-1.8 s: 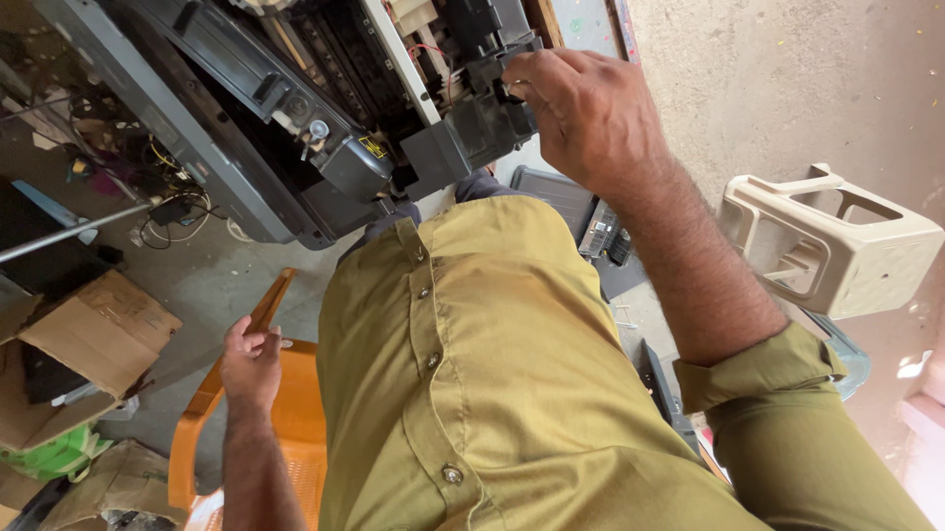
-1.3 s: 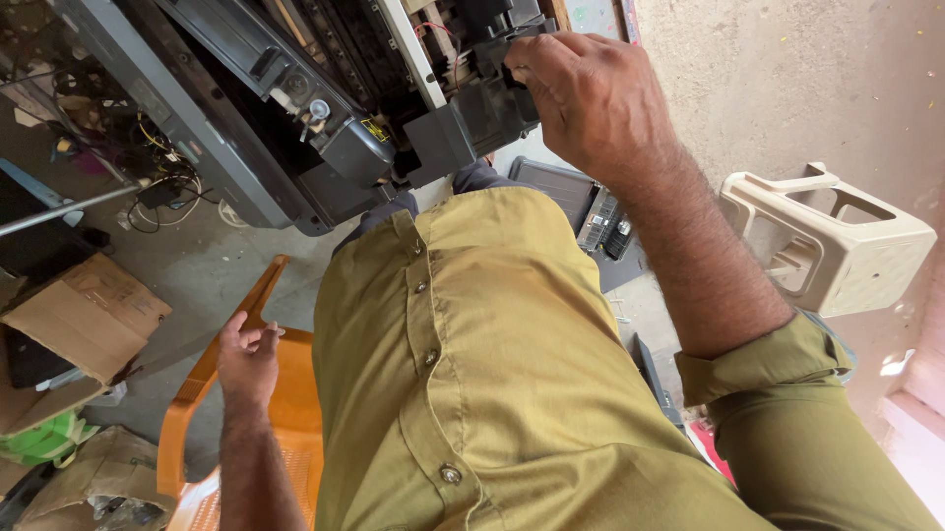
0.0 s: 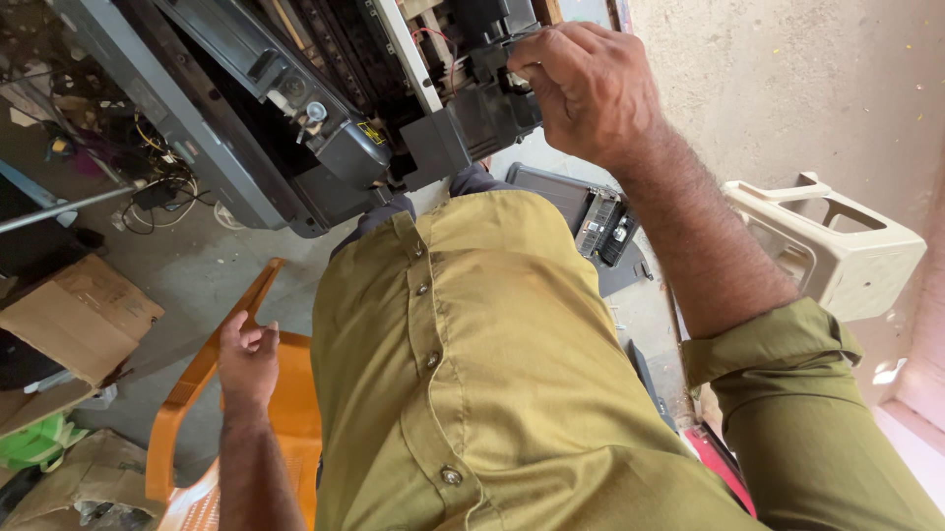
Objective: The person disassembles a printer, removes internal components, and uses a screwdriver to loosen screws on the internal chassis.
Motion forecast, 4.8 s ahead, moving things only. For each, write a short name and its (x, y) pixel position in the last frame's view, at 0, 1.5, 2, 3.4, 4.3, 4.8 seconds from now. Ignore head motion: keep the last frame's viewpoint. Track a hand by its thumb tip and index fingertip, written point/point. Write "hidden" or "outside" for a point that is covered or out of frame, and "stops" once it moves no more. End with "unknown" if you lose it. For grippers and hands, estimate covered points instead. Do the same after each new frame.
metal tweezers: hidden (587, 55) (566, 34) hidden hidden hidden
dark grey plastic printer side cover: (461, 130) (461, 130) (461, 130) (461, 130) (479, 94) (479, 95)
left hand: (275, 327)/(243, 314) (278, 338)/(246, 323) (285, 337)/(254, 324) (257, 290)/(238, 276) (456, 35)/(447, 39) (444, 19)/(438, 31)
right hand: (526, 60)/(529, 67) (621, 70)/(630, 66) (595, 55)/(597, 49) (674, 41)/(690, 40) (527, 85)/(592, 43) (536, 76)/(585, 45)

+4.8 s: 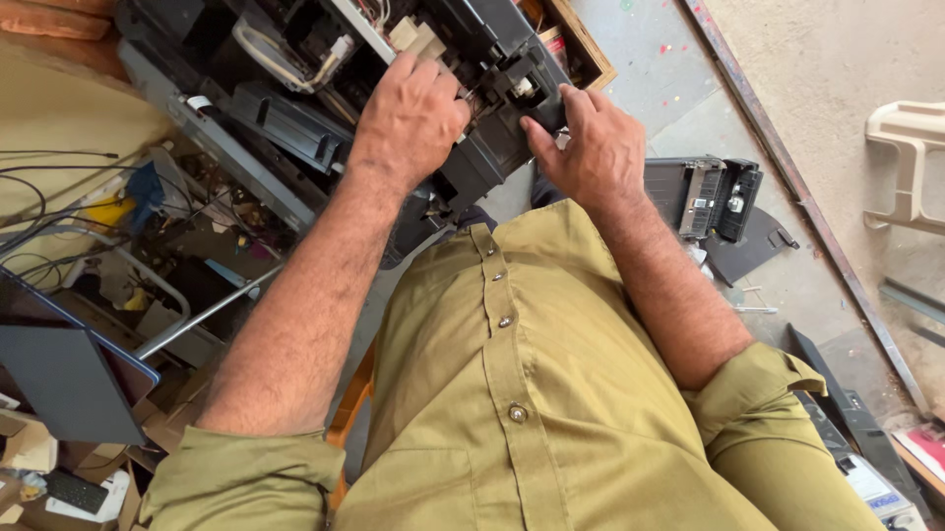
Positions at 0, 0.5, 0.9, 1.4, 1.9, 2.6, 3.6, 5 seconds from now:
dark grey plastic printer side cover: (487, 153) (495, 157) (490, 169) (498, 177) (501, 159) (558, 218) (676, 178) (262, 22)
left hand: (442, 106)/(441, 116) (442, 112)/(438, 127) (447, 127)/(437, 144) (447, 128)/(431, 144) (454, 119)/(444, 130) (439, 101)/(439, 112) (534, 299)/(487, 181) (200, 71)/(120, 23)
right hand: (528, 126)/(565, 87) (531, 149)/(565, 108) (527, 149)/(558, 114) (538, 176)/(584, 120) (518, 169)/(528, 175) (594, 204)/(591, 224) (763, 172)/(711, 127) (625, 83)/(636, 73)

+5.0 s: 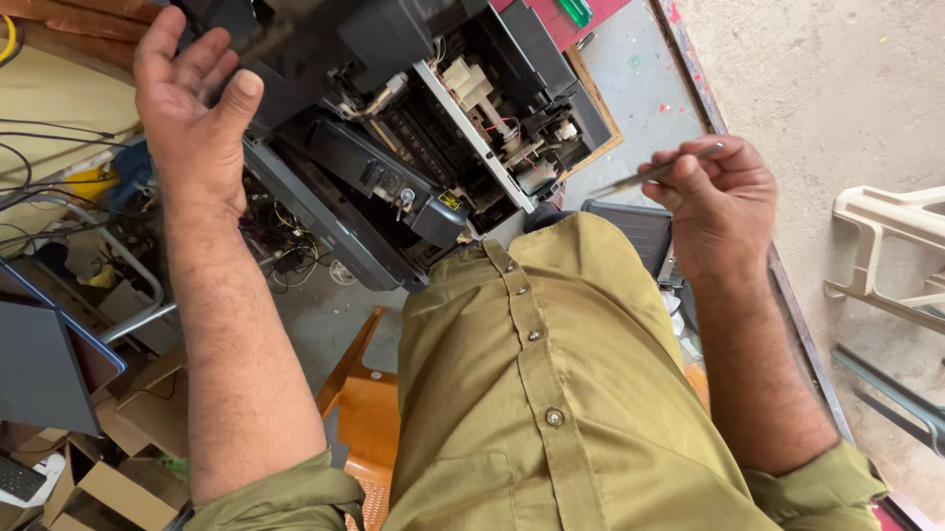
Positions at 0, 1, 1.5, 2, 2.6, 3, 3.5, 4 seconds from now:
metal tweezers: (657, 171) (597, 159) hidden hidden hidden hidden (731, 108) (729, 143)
dark grey plastic printer side cover: (337, 44) (373, 52) stops
left hand: (264, 83)/(177, 17) (330, 248)/(264, 231) (372, 266)/(281, 233) (376, 270)/(275, 239) (381, 269)/(281, 238) (382, 269)/(284, 235) (374, 264)/(281, 226) (378, 264)/(290, 224)
right hand: (681, 157)/(692, 151) (618, 167)/(625, 161) (569, 154)/(569, 153) (557, 153)/(559, 158) (575, 145)/(574, 154) (564, 143)/(558, 149) (749, 99)/(761, 102) (749, 142)/(764, 139)

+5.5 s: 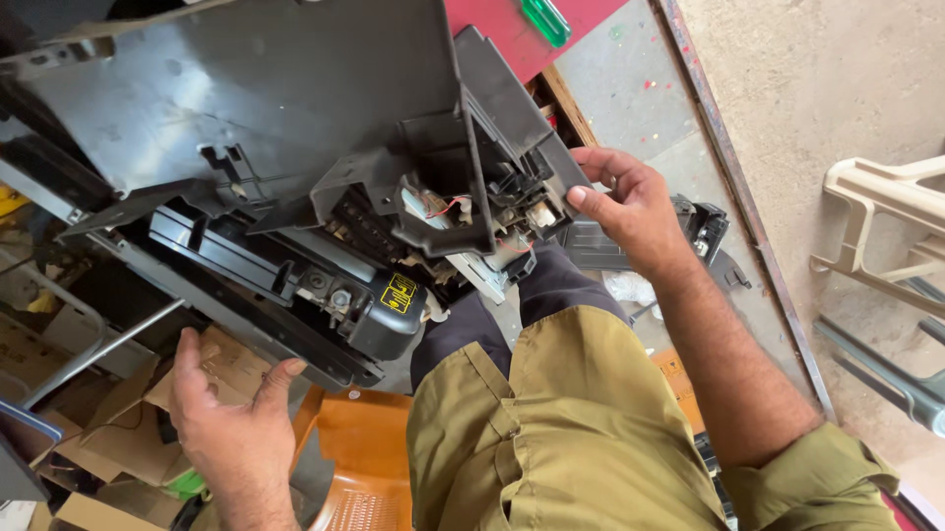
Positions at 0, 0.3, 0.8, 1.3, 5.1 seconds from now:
metal tweezers: hidden (680, 181) (583, 273) (553, 239) outside
left hand: (305, 359)/(184, 335) (308, 356)/(187, 334) (311, 359)/(190, 334) (313, 360)/(191, 333) (372, 374)/(357, 369)
right hand: (573, 195)/(568, 159) (653, 194)/(647, 154) (633, 319)/(629, 325) (585, 280)/(559, 274) unknown

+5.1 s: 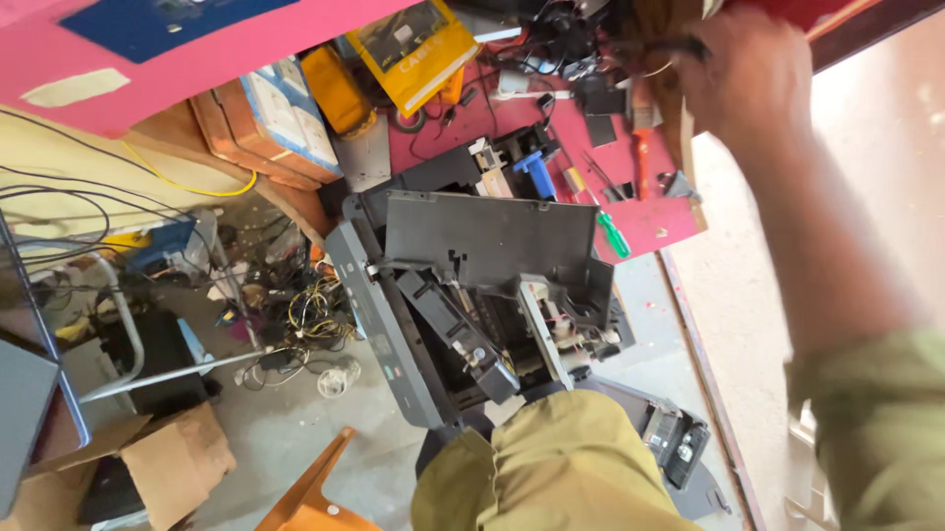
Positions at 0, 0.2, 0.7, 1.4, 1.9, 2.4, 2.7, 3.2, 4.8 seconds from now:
black-handled screwdriver: (672, 44) (742, 202) (778, 488) (720, 424) (703, 401) (685, 377) (761, 396) hidden (707, 257)
left hand: (396, 489)/(378, 482) (380, 473)/(363, 462) (376, 447)/(358, 427) (470, 428)/(445, 396) (472, 432)/(448, 400) (472, 435)/(449, 400) (470, 436)/(447, 400) (469, 439)/(444, 403) (475, 441)/(451, 398)
right hand: (696, 77)/(711, 58) (766, 212)/(768, 192) (802, 523)/(821, 498) (729, 434)/(748, 432) (694, 402)/(688, 389) (697, 384)/(691, 368) (777, 399)/(782, 390) (692, 388)/(678, 369) (709, 277)/(720, 265)

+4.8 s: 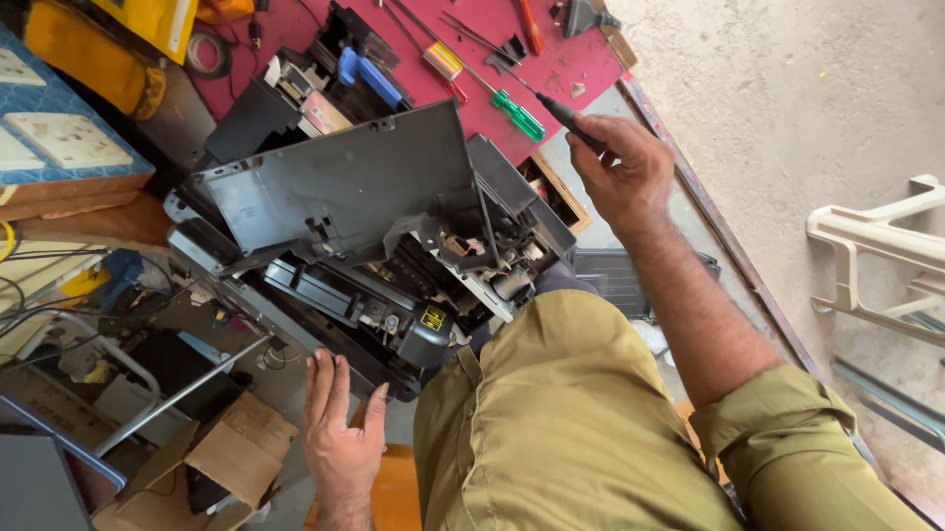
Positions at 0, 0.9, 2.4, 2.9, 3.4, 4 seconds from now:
metal tweezers: (475, 35) hidden hidden hidden hidden (572, 293)
right hand: (572, 137)/(578, 119) (526, 50)/(526, 56) unknown

